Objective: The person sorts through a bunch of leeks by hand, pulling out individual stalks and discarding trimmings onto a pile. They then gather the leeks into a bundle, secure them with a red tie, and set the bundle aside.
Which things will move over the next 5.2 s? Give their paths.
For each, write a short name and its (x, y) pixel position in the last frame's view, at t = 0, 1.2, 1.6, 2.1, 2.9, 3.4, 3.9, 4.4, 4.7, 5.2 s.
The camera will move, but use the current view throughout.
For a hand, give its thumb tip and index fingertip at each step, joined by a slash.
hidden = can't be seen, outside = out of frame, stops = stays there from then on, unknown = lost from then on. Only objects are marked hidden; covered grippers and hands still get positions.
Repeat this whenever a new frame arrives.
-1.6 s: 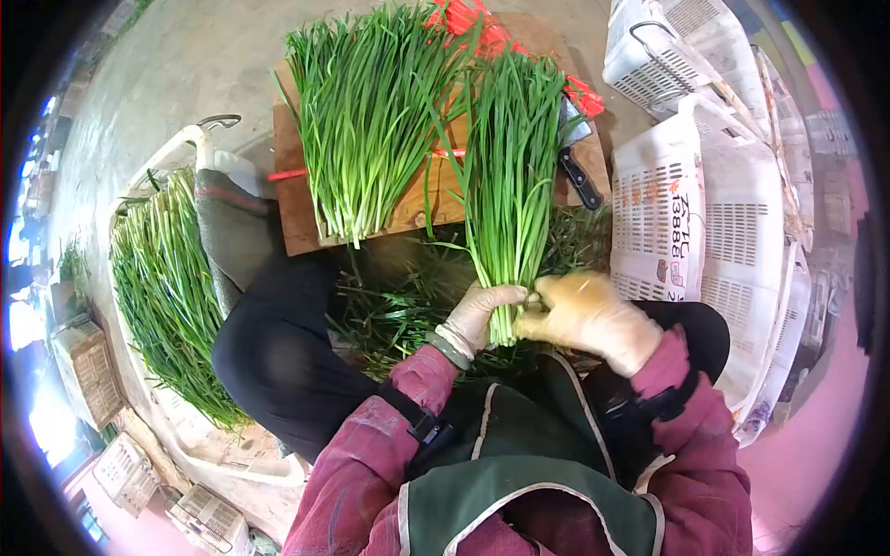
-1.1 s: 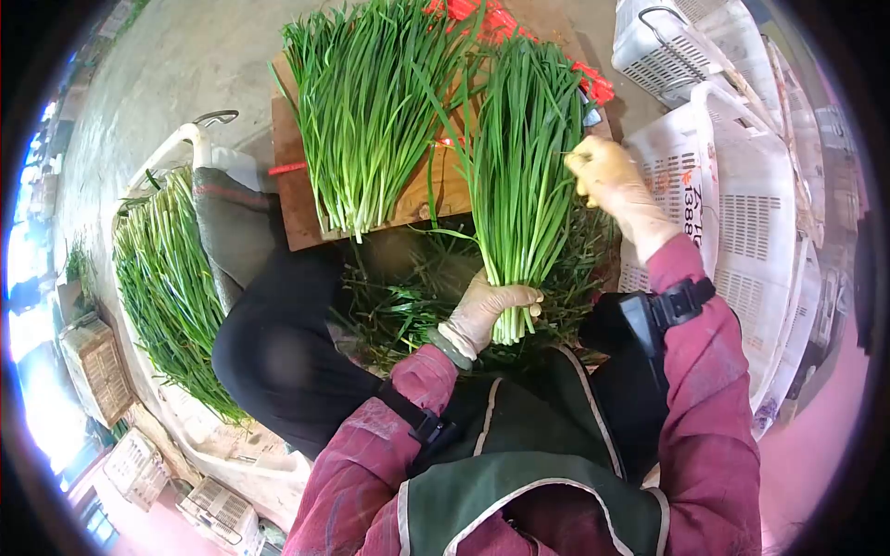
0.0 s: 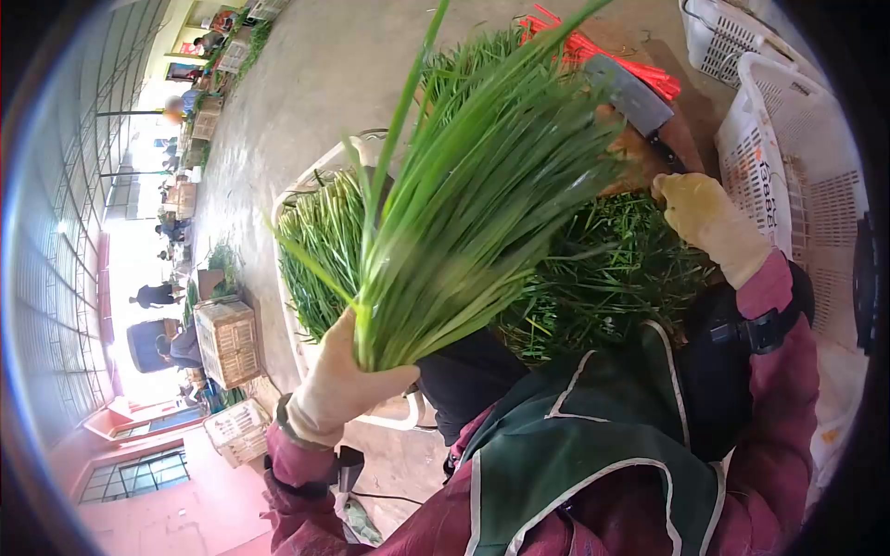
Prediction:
handful of green leeks: (473, 215) (579, 247) (337, 59) (471, 129) (464, 120) (471, 127) hidden hidden hidden hidden
large bundle of green leeks: (466, 69) (466, 69) (466, 69) (466, 69) (466, 69) (466, 69) (433, 100) (451, 102) (461, 117) (461, 117)
left hand: (423, 370)/(412, 302) (400, 297)/(441, 235) (233, 173)/(253, 142) (475, 180)/(465, 169) (500, 177)/(446, 170) (495, 174)/(446, 167) (503, 178)/(446, 152) (502, 177)/(449, 150) (433, 156)/(427, 163) (425, 169)/(424, 174)
right hand: (670, 208)/(666, 200) (687, 171)/(691, 162) (686, 162)/(688, 151) (653, 190)/(655, 179) (572, 343)/(570, 344) (489, 276)/(487, 273) (537, 152)/(546, 149) (537, 158)/(542, 156) (542, 141)/(541, 143) (539, 140)/(541, 151)

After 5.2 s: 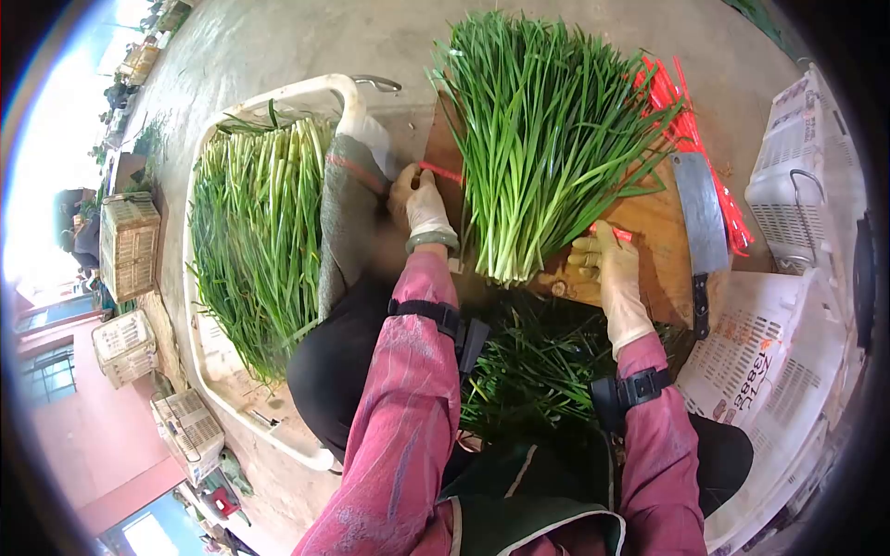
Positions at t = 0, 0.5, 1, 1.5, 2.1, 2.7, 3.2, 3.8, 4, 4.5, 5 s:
large bundle of green leeks: (535, 146) (535, 146) (557, 158) (551, 167) (570, 133) (670, 106) (611, 123) (614, 161) (619, 173) (607, 169) (609, 172)
red tie: (609, 231) (610, 233) (620, 235) (602, 212) (637, 225) (688, 246) (627, 237) (596, 232) (588, 231) (568, 229) (587, 291)
left hand: (427, 166)/(420, 167) (459, 166)/(455, 156) (478, 162)/(486, 158) (491, 148)/(510, 155) (587, 196)/(551, 178) (688, 238)/(637, 122) (623, 225)/(605, 186) (599, 233)/(553, 184) (597, 268)/(557, 181) (571, 258)/(526, 177) (568, 258)/(529, 179)
right hand: (601, 223)/(589, 228) (590, 222)/(584, 218) (619, 211)/(599, 218) (549, 211)/(563, 200) (546, 229)/(562, 198) (626, 246)/(677, 165) (597, 229)/(623, 172) (572, 238)/(579, 219) (570, 233)/(569, 217) (607, 245)/(594, 248) (584, 270)/(583, 279)

